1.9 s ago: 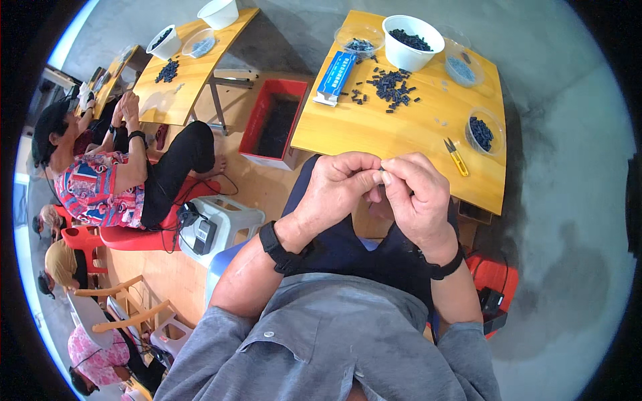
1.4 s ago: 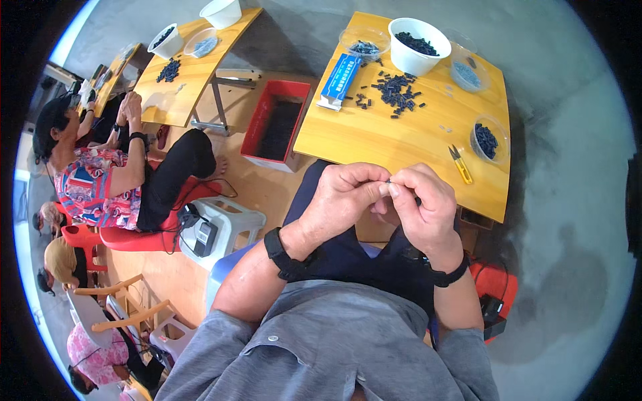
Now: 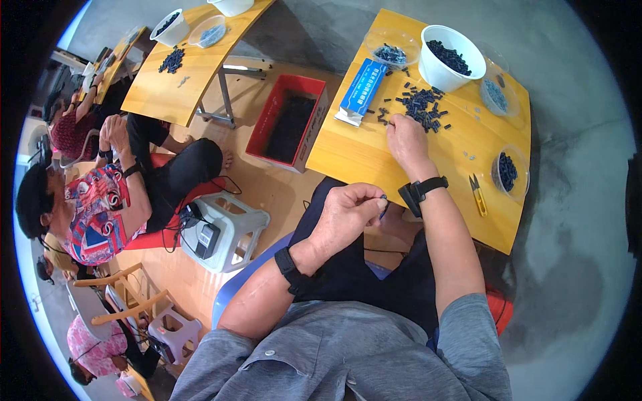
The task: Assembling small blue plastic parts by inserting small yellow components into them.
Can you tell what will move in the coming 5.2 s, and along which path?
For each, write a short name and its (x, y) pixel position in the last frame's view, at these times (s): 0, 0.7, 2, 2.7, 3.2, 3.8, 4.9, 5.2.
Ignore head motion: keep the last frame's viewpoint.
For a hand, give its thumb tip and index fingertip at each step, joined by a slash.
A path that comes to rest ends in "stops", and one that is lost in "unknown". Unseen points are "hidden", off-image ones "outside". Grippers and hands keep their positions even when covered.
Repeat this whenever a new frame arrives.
dark blue plastic sleeve: (384, 197) (394, 191) (408, 207) (407, 211) (414, 214) (418, 206) (416, 231) (428, 214)
small dark insert pin: (387, 122) (417, 160) (415, 204) (410, 210) (416, 213) (421, 203) hidden hidden
left hand: (382, 202)/(384, 201) (390, 196)/(395, 191) (401, 212)/(411, 209) (402, 213)/(409, 213) (412, 217)/(418, 217) (409, 215)/(414, 212) (412, 231)/(424, 230) (405, 224)/(417, 215)
right hand: (390, 126)/(393, 125) (425, 160)/(421, 157) (424, 203)/(419, 200) (419, 208)/(416, 205) (421, 213)/(418, 208) (443, 194)/(417, 217) (415, 213)/(410, 242) (410, 204)/(401, 231)

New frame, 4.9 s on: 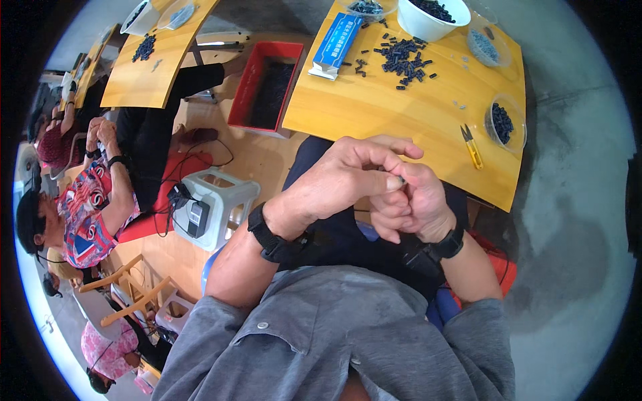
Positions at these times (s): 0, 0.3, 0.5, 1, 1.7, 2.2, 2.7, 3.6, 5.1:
dark blue plastic sleeve: (402, 181) (416, 162) (423, 152) hidden hidden hidden hidden hidden hidden
dark blue plastic sleeve: hidden hidden hidden hidden (401, 90) (397, 105) (382, 117) (368, 129) (369, 129)
left hand: (397, 181)/(412, 180) (390, 175)/(404, 165) (404, 173)/(413, 153) (371, 147)/(370, 141) (366, 143)/(365, 141) (375, 121)/(375, 113) (382, 125)/(381, 121) (368, 132)/(368, 133) (369, 133)/(369, 135)
right hand: (399, 161)/(397, 194) (393, 152)/(387, 183) (429, 141)/(425, 175) (498, 110)/(504, 114) (405, 93)/(404, 88) (403, 110)/(398, 105) (392, 123)/(384, 123) (454, 105)/(455, 102) (446, 99)/(446, 98)

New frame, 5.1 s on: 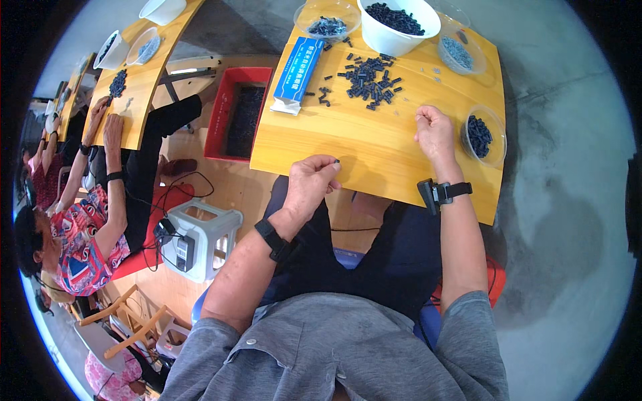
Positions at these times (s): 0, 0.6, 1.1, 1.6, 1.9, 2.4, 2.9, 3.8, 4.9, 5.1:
dark blue plastic sleeve: (337, 160) (334, 159) (362, 169) (373, 201) (376, 215) (373, 223) (377, 213) (367, 207) (352, 181) (342, 170)
tiny light blue component: hidden hidden (378, 151) (378, 200) (380, 218) (377, 228) (380, 215) hidden hidden hidden
small dark insert pin: hidden hidden hidden hidden hidden hidden hidden hidden (331, 102) (343, 108)
left hand: (337, 164)/(338, 165) (334, 164)/(336, 165) (358, 177)/(361, 168) (368, 210)/(375, 203) (370, 223)/(376, 217) (369, 223)/(374, 223) (373, 217)/(380, 217) (366, 213)/(371, 212) (348, 188)/(353, 185) (337, 176)/(343, 174)
right hand: (418, 116)/(417, 115) (392, 115)/(394, 111) (384, 154)/(378, 152) (389, 200)/(380, 200) (390, 217)/(382, 219) (388, 225)/(379, 222) (391, 216)/(387, 216) (378, 214)/(375, 213) (334, 104)/(338, 102) (342, 112)/(342, 111)

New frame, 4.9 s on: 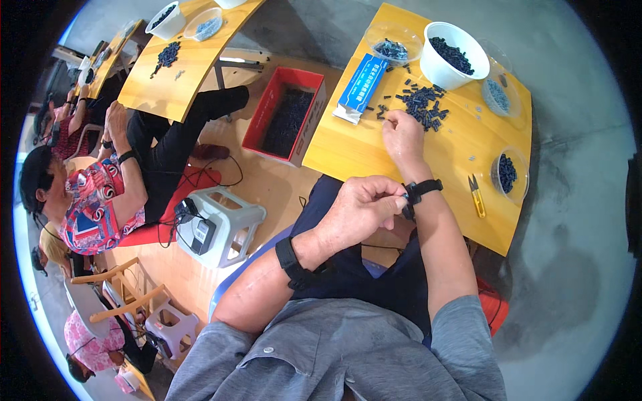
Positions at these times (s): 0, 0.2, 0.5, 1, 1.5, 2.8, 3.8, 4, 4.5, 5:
dark blue plastic sleeve: (405, 196) (400, 185) (406, 189) (416, 214) (416, 210) (416, 203) (414, 216) (416, 217) (428, 220) (426, 224)
small dark insert pin: (384, 119) (398, 128) (427, 161) (429, 211) (424, 210) (423, 202) (416, 216) hidden hidden hidden
left hand: (402, 202)/(405, 200) (396, 189)/(400, 189) (401, 196)/(407, 192) (412, 217)/(417, 219) (411, 216)/(418, 215) (411, 209)/(417, 208) (411, 218)/(415, 221) (414, 222)/(418, 225) (425, 224)/(427, 228) (422, 229)/(424, 232)
right hand: (387, 122)/(391, 120) (396, 131)/(395, 131) (431, 166)/(426, 162) (438, 210)/(431, 202) (433, 212)/(428, 203) (431, 203)/(428, 197) (423, 216)/(421, 213) (423, 220)/(422, 216) (437, 223)/(432, 216) (437, 224)/(428, 219)

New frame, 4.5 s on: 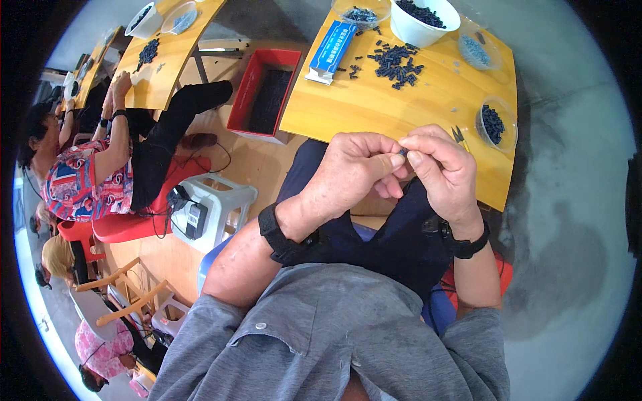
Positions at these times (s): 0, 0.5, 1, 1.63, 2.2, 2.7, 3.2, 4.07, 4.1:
dark blue plastic sleeve: (403, 152) (402, 157) (400, 152) (403, 157) (408, 173) hidden hidden hidden hidden
left hand: (401, 158)/(405, 164) (399, 162)/(402, 168) (399, 158)/(404, 160) (399, 163)/(406, 163) (402, 178)/(417, 178) (397, 184)/(411, 183) (383, 144)/(382, 131) (361, 133)/(363, 130) (361, 133)/(363, 130)
right hand: (413, 153)/(406, 146) (413, 154)/(403, 150) (406, 149)/(404, 148) (418, 138)/(392, 179) (412, 153)/(408, 199) (405, 164)/(398, 195) (497, 117)/(492, 131) (401, 92)/(400, 88) (400, 92)/(399, 88)

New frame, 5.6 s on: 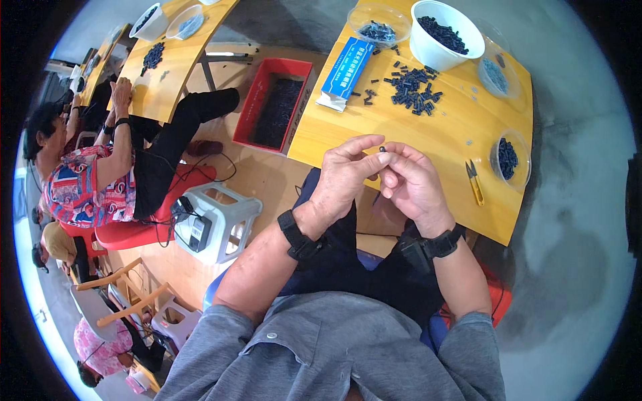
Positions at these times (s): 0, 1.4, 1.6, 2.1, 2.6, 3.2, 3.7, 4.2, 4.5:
dark blue plastic sleeve: (382, 149) (369, 150) (369, 151) (367, 149) (370, 150) (387, 147) (398, 154) (397, 169) (400, 172)
tiny light blue component: hidden hidden hidden hidden hidden (422, 135) (403, 153) (415, 165) (408, 175)
left hand: (381, 156)/(383, 146) (369, 155)/(371, 152) (369, 154)/(370, 150) (368, 151)/(368, 150) (372, 155)/(373, 150) (378, 145)/(385, 142) (387, 153)/(401, 153) (385, 165)/(399, 164) (401, 179)/(410, 161)
right hand: (395, 153)/(386, 150) (397, 124)/(398, 123) (405, 126)/(405, 126) (432, 131)/(433, 128) (447, 117)/(448, 116) (428, 135)/(424, 134) (408, 157)/(403, 157) (419, 171)/(417, 170) (413, 180)/(410, 181)

